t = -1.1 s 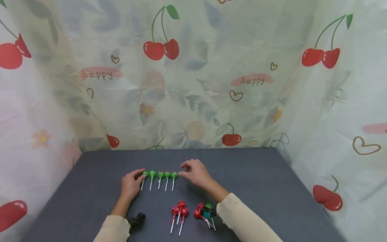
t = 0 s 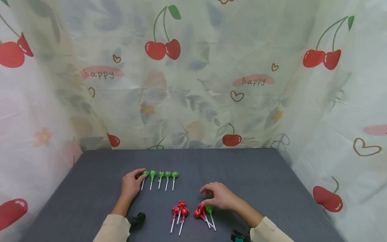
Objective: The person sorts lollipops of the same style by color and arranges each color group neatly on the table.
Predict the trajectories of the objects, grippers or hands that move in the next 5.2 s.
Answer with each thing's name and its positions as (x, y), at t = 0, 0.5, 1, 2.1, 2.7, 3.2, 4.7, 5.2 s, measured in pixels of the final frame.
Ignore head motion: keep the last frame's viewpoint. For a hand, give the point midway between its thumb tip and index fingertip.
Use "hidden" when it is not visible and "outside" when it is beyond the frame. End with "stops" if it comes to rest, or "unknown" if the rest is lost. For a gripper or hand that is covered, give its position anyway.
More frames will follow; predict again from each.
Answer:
green lollipop: (210, 213) (211, 212) (210, 199) (188, 176) (183, 177) stops
right hand: (201, 196) (206, 206) (206, 194) (187, 171) (182, 172) stops

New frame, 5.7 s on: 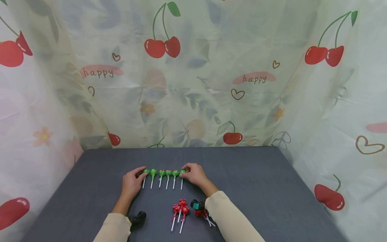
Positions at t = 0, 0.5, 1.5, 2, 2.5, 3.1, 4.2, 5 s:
left hand: (148, 168) (148, 168) (148, 167) (147, 167) (147, 167) (148, 167) (145, 167) (162, 183)
right hand: (182, 171) (182, 170) (181, 170) (182, 170) (182, 170) (183, 169) (195, 173) (201, 193)

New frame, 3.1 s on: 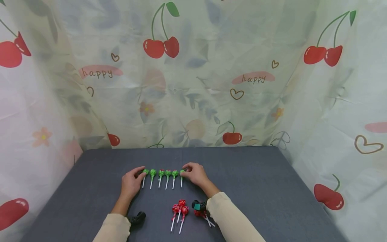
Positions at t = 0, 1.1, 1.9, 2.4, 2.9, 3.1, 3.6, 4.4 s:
left hand: (147, 168) (144, 167) (162, 184) (173, 197) (177, 203) stops
right hand: (183, 169) (194, 173) (200, 193) (200, 200) stops

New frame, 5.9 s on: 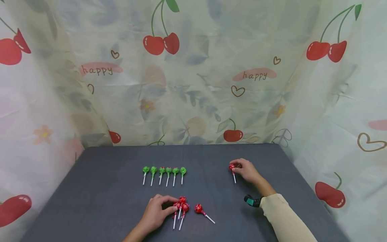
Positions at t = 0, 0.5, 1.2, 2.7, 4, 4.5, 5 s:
red lollipop: (176, 210) (176, 211) (176, 210) (174, 201) (193, 171) (195, 164) (202, 165)
left hand: (179, 201) (179, 202) (179, 201) (177, 192) (193, 164) (196, 157) (202, 159)

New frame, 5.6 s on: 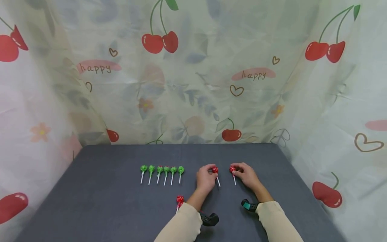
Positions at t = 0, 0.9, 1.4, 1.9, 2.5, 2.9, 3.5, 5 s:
red lollipop: (216, 174) (223, 178) (223, 179) (226, 177) stops
left hand: (216, 168) (223, 173) (224, 177) (227, 174) (227, 174) (227, 176) (218, 183) (198, 204)

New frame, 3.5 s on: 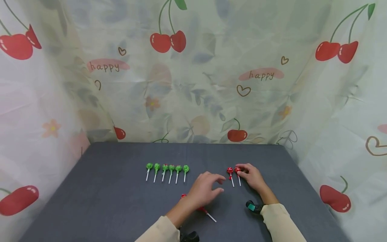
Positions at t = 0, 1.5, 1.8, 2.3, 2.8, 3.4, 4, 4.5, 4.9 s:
red lollipop: (204, 210) (205, 209) (208, 203) (209, 190) (211, 176) (219, 176) (221, 177) stops
left hand: (223, 183) (203, 203) (205, 198) (207, 185) (211, 171) (216, 169) (219, 170) (220, 170) (224, 173)

